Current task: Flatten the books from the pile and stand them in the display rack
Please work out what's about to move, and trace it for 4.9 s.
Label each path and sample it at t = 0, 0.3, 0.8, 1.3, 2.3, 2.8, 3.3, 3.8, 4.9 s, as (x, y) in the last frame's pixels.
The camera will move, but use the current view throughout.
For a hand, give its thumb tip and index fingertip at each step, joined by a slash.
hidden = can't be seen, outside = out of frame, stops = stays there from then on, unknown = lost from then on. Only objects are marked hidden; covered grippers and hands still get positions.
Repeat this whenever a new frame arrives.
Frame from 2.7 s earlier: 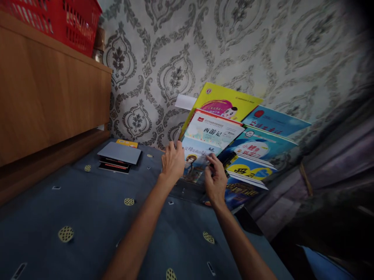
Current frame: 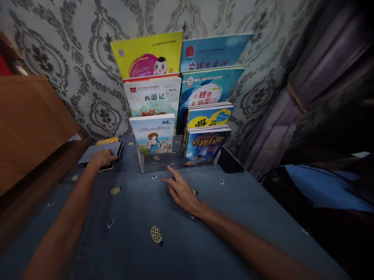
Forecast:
gray softcover notebook: (99, 152) (100, 152) (102, 150) (100, 164) (145, 213) (184, 208) (179, 210) (185, 210) (180, 211)
left hand: (117, 155)/(111, 156) (116, 158)/(115, 155) (105, 164)/(105, 158) (98, 181)/(104, 176) (128, 216)/(127, 200) (157, 223)/(159, 204) (164, 217)/(166, 200) (182, 217)/(184, 203) (145, 264)/(159, 245)
right hand: (171, 185)/(161, 181) (171, 186)/(162, 181) (170, 185)/(163, 183) (170, 185)/(163, 183) (147, 249)/(136, 247) (170, 225)/(162, 215) (175, 218)/(171, 195) (194, 212)/(191, 191) (194, 212)/(190, 191)

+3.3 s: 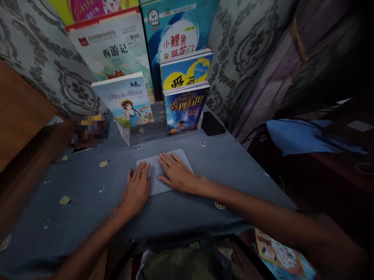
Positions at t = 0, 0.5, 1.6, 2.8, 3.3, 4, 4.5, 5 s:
gray softcover notebook: (162, 172) (167, 171) (162, 172) (166, 169) (166, 172) (166, 170) (164, 156) (160, 162)
left hand: (148, 178)/(150, 165) (163, 176)/(166, 165) (132, 211)/(142, 198) (191, 185)/(194, 175) (185, 162)/(186, 153) (166, 189)/(176, 179) (151, 162)/(158, 152) (138, 155)/(137, 150)
right hand: (158, 178)/(154, 161) (175, 171)/(173, 155) (174, 171)/(172, 155) (181, 145)/(173, 144) (184, 143)/(175, 137) (183, 147)/(175, 143) (190, 138)/(177, 142) (172, 146)/(167, 148)

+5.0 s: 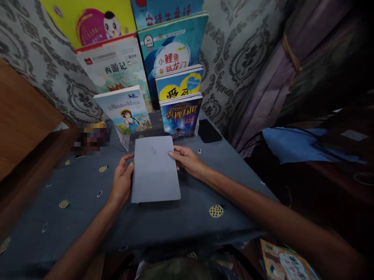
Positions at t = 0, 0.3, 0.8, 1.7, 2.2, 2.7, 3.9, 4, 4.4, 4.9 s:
gray softcover notebook: (155, 168) (158, 176) (158, 177) (158, 178) (158, 178) (157, 177) stops
left hand: (134, 161)/(134, 156) (135, 173)/(138, 168) (141, 165)/(144, 162) (162, 157)/(171, 152) (162, 159)/(173, 156) (165, 171)/(177, 169) (129, 219)/(144, 201) (133, 219)/(143, 202) (132, 215)/(143, 205) (134, 212)/(144, 204)
right hand: (167, 153)/(162, 154) (170, 161)/(166, 153) (175, 160)/(168, 154) (176, 158)/(169, 150) (176, 156)/(170, 148) (173, 156)/(167, 150) (158, 184)/(152, 177) (141, 221)/(134, 198) (148, 240)/(146, 203) (174, 219)/(169, 192)

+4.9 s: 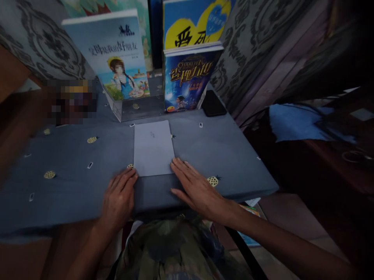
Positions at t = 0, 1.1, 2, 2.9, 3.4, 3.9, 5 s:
gray softcover notebook: (154, 148) (147, 152) (124, 151) (124, 151) (125, 150) (124, 148) (121, 149)
left hand: (130, 183)/(141, 175) (139, 139)/(146, 134) (136, 141)/(132, 139) (134, 137)/(135, 141) (134, 138)/(134, 142) (134, 161)/(134, 151) (123, 170)/(130, 165)
right hand: (172, 188)/(168, 164) (156, 137)/(152, 129) (144, 156)/(134, 150) (152, 126)/(142, 120) (151, 129)/(139, 115) (150, 133)/(138, 124) (148, 150)/(131, 143)

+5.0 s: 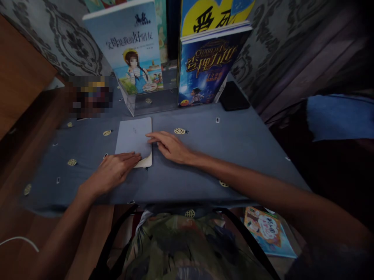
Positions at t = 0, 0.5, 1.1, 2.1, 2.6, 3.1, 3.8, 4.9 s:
gray softcover notebook: (134, 142) (134, 142) (133, 146) (132, 145) (133, 129) (139, 123) (135, 124) (113, 52)
left hand: (135, 163)/(142, 158) (136, 161)/(141, 158) (129, 130)/(129, 123) (122, 127)/(128, 129) (107, 116)/(118, 112) (117, 121)/(124, 122) (106, 103)/(121, 117) (83, 41)/(93, 45)
right hand: (160, 145)/(143, 136) (147, 171)/(147, 170) (142, 157)/(139, 146) (139, 169)/(140, 144) (153, 130)/(146, 123) (161, 130)/(156, 132) (161, 130)/(148, 124) (153, 63)/(136, 38)

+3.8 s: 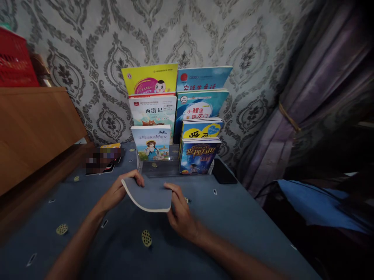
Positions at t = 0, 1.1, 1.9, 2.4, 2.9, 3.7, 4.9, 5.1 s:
gray softcover notebook: (150, 194) (146, 147) (151, 141) stops
left hand: (136, 178)/(139, 186) (134, 142)/(136, 142) (137, 140)/(138, 142) (139, 145)/(138, 138) (136, 145)/(137, 139) stops
right hand: (169, 201)/(160, 195) (168, 153)/(161, 143) (164, 151)/(162, 144) (164, 152)/(162, 143) (164, 151)/(163, 141) (164, 152)/(163, 141) (161, 153)/(159, 143) (162, 152)/(160, 143)

